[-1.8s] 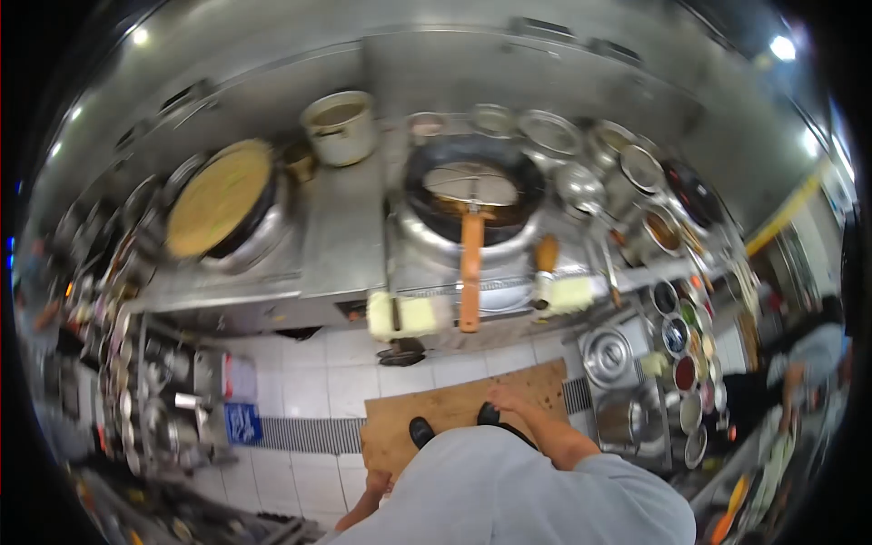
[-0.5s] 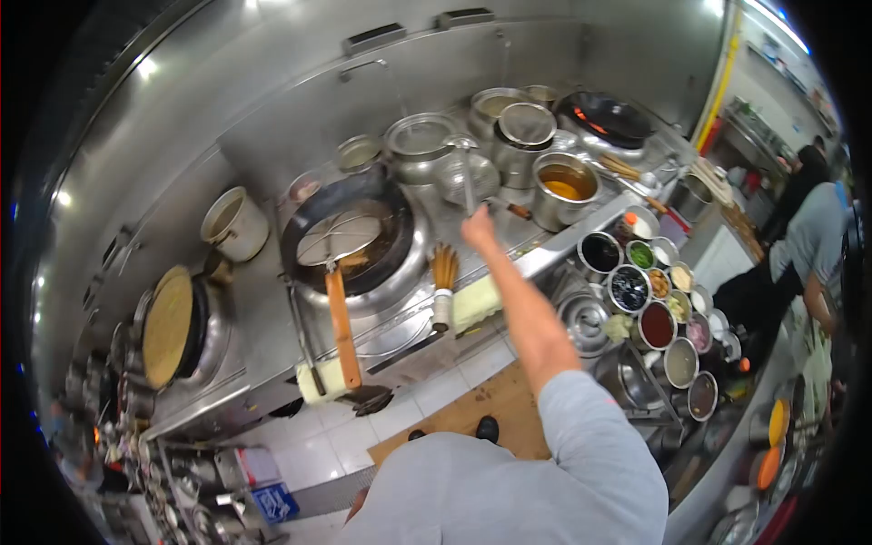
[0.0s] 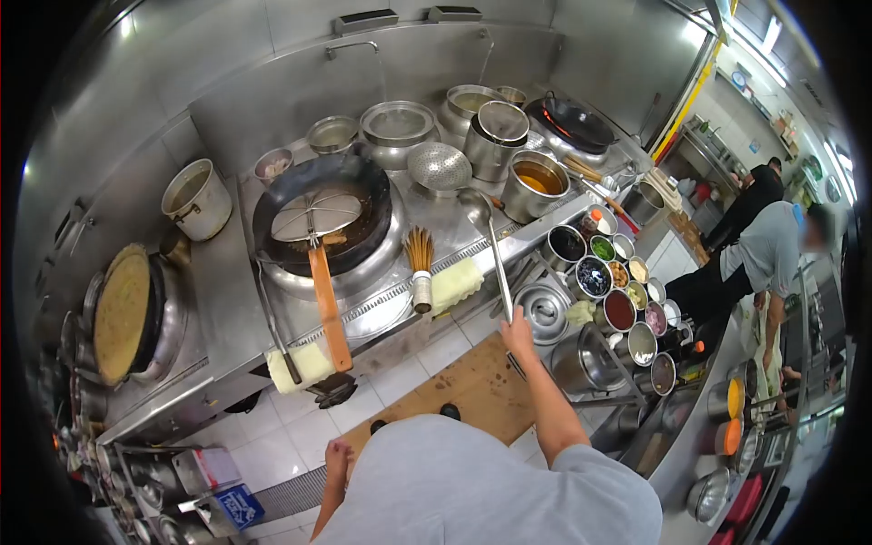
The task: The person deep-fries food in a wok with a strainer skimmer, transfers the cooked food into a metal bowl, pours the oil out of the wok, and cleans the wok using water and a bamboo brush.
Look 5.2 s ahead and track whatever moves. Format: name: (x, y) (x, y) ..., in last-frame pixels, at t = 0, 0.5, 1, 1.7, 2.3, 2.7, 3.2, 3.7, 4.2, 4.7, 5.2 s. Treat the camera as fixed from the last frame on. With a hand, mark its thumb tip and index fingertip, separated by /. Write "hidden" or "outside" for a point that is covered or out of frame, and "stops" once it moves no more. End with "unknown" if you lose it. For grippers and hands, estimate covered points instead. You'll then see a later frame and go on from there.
mesh skimmer with wooden handle: (316, 225) (314, 224) (301, 202) (272, 199) (294, 195) (302, 209) (314, 206) (324, 205) (329, 205) stops
long steel ladle: (486, 234) (498, 248) (498, 246) (498, 256) (502, 265) (483, 259) (439, 204) (397, 188) (360, 182) (474, 212) (476, 218)
bunch of fried shrimp: hidden hidden (313, 237) (313, 237) (328, 230) (338, 223) (346, 221) (348, 207) (345, 205) (328, 216) (354, 212)
curled fried shrimp: hidden hidden hidden hidden hidden hidden hidden (385, 175) (453, 217) stops
left hand: (345, 440)/(344, 437) (321, 333)/(333, 326) (265, 302)/(261, 273) (275, 284)/(271, 275) (249, 282)/(255, 269) (288, 281)/(293, 278) (311, 274)/(317, 271) (319, 271)/(333, 271) (328, 269)/(342, 268) (306, 288)/(321, 282) (313, 297)/(324, 288)
right hand: (504, 318)/(514, 307) (504, 342)/(517, 324) (491, 348)/(496, 341) (494, 362)/(498, 350) (499, 371)/(504, 359) (484, 357)/(489, 349) (449, 290)/(454, 278) (393, 272)/(409, 254) (381, 288)/(395, 262) (482, 281)/(493, 263) (489, 277)/(494, 259)

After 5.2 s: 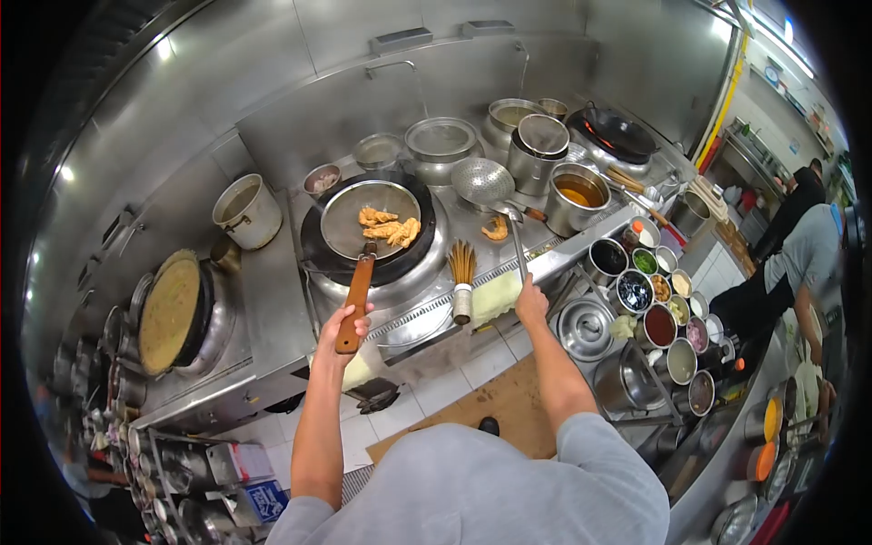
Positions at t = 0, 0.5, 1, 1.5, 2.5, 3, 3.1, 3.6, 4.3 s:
mesh skimmer with wooden handle: (371, 225) (375, 221) (365, 227) (349, 221) (474, 200) (499, 207) (496, 207) (468, 168) (462, 213)
long steel ladle: (515, 232) (521, 227) (487, 245) (462, 232) (518, 171) (536, 169) (536, 170) (532, 178) (485, 216)
bunch of fried shrimp: (388, 226) (398, 226) (378, 232) (353, 224) (495, 208) (524, 209) (521, 209) (476, 169) (446, 204)
curled fried shrimp: (496, 230) (496, 230) (466, 231) (457, 221) (489, 151) (496, 189) (492, 189) (478, 145) hidden
fried shrimp piece: hidden hidden hidden hidden (509, 217) (531, 224) (527, 224) (504, 198) (485, 235)
left hand: (351, 304)/(362, 296) (355, 305)/(366, 296) (350, 307)/(360, 297) (341, 304)/(349, 292) (462, 260)/(471, 258) (481, 277)/(486, 269) (480, 278)/(484, 270) (471, 270)/(472, 257) (452, 279)/(455, 274)
right hand: (526, 290)/(532, 273) (541, 277)/(546, 266) (467, 270)/(466, 273) (443, 260)/(443, 263) (526, 209)/(532, 212) (560, 255)/(571, 228) (560, 258)/(572, 232) (530, 278)/(550, 252) (495, 250)/(497, 254)

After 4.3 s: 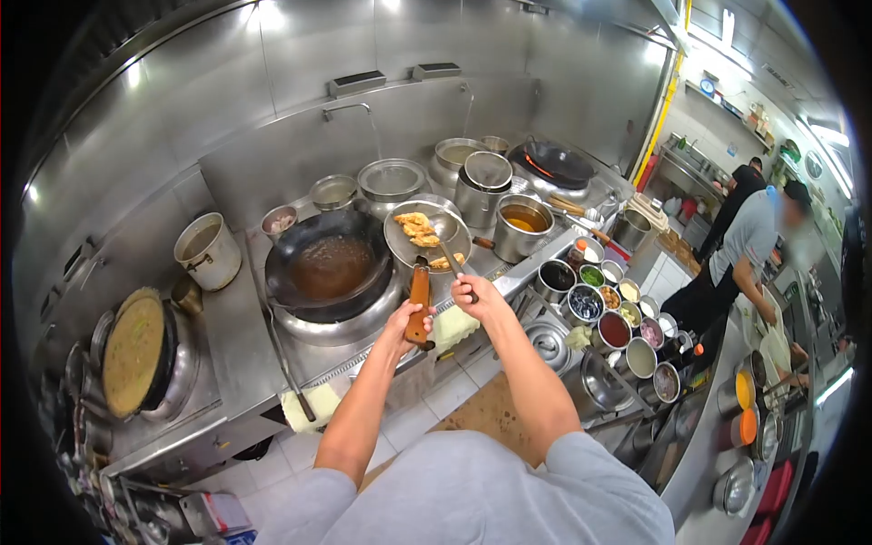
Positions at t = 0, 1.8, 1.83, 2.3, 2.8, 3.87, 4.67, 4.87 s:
mesh skimmer with wooden handle: (425, 241) (474, 251) (469, 249) (439, 233) (419, 216) (468, 254) (294, 175) (273, 158)
long steel ladle: (446, 243) (759, 479) (767, 457) (541, 260) (457, 246) (744, 496) (556, 281) (505, 267)
bunch of fried shrimp: (418, 229) hidden hidden (739, 489) (739, 489) (739, 489) hidden hidden
fried shrimp piece: (447, 260) (496, 268) (487, 268) (458, 255) (445, 229) hidden hidden hidden
left hand: (420, 302)/(421, 298) (447, 310)/(458, 312) (444, 308)/(454, 309) (427, 297)/(431, 291) (410, 274)/(410, 270) (452, 307)/(462, 309) (269, 228)/(263, 211) (254, 234)/(250, 215)
right hand: (457, 272)/(459, 276) (707, 503)/(717, 501) (707, 499)/(718, 494) (554, 335)/(555, 318) (483, 289)/(484, 295) (705, 503)/(713, 502) (544, 373)/(554, 360) (514, 358)/(523, 342)

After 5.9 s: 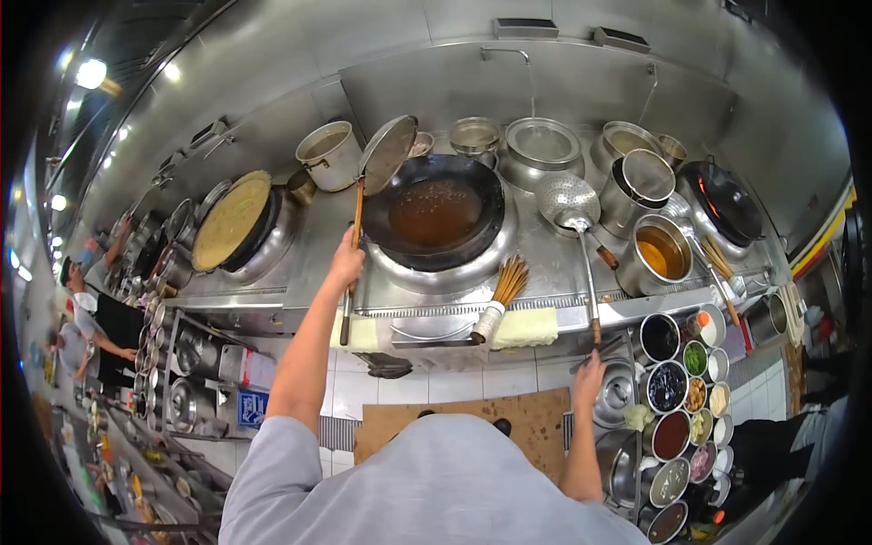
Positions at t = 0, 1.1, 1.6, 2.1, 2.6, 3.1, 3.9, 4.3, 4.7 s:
mesh skimmer with wooden handle: (386, 158) (389, 163) (383, 176) (421, 199) (392, 163) (385, 193) (410, 98) (436, 123) (442, 74)
left hand: (361, 250)/(354, 224) (359, 258)/(360, 238) (347, 260)/(346, 236) (367, 264)/(374, 250) (343, 252)/(349, 230) (332, 273)/(338, 249) (381, 176)/(392, 169) (381, 169)/(384, 145) (424, 154)/(425, 139)
right hand: (584, 366)/(594, 351) (529, 453)/(532, 440) (522, 465)/(525, 454) (517, 469)/(522, 455) (522, 456)/(528, 444) (514, 455)/(515, 443) (528, 452)/(532, 442) (513, 485)/(517, 474) (527, 468)/(529, 461)

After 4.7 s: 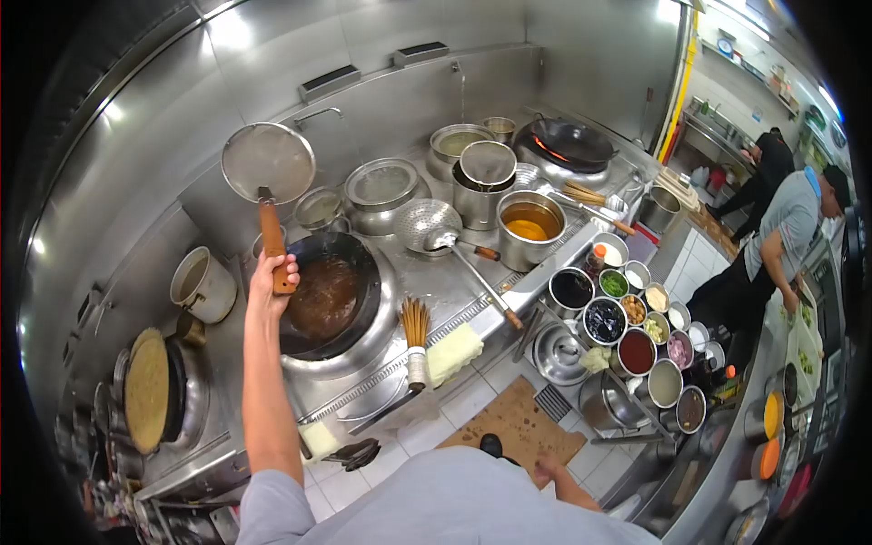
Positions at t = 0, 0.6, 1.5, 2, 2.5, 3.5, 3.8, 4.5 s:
mesh skimmer with wooden handle: (268, 166) (488, 148) (493, 161) (486, 162) stops
left hand: (283, 254)/(278, 239) (476, 190)/(485, 192) (497, 194)/(510, 209) (504, 189)/(516, 199) (538, 195)/(545, 200) (451, 449)/(446, 438) outside unknown
right hand: (536, 458)/(533, 452) (559, 432)/(557, 425) (559, 410)/(559, 400) (566, 428)/(565, 418) (572, 438)/(572, 429) (538, 413)/(534, 414) (496, 413)/(490, 412) (412, 519)/(411, 517)

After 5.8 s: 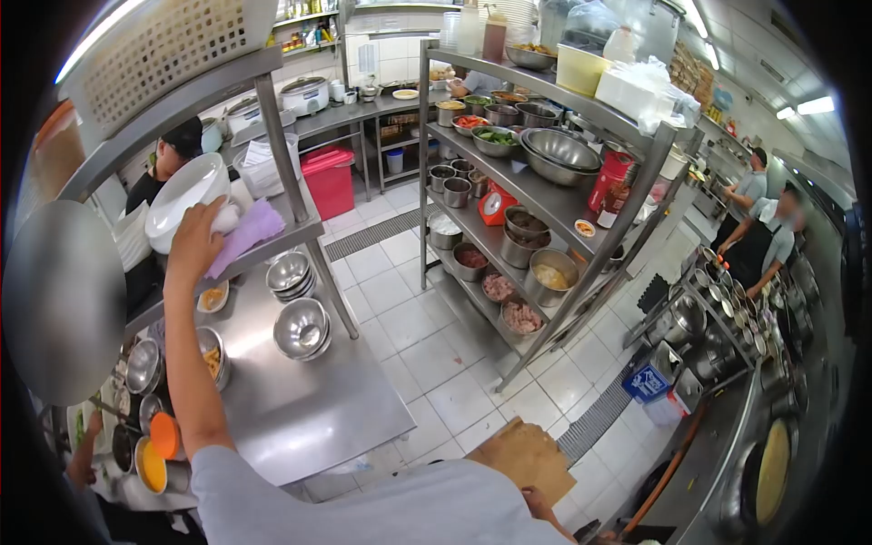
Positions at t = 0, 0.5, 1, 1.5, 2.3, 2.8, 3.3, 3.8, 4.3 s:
white cloth: (225, 217) (313, 242) (622, 453) (636, 513) outside outside hidden hidden outside
left hand: (212, 235)/(219, 195) (290, 251)/(300, 205) (629, 440)/(629, 455) (640, 515)/(642, 514) outside outside unknown
right hand: (520, 491)/(522, 483) (520, 486)/(523, 480) (537, 538)/(543, 534) outside unknown

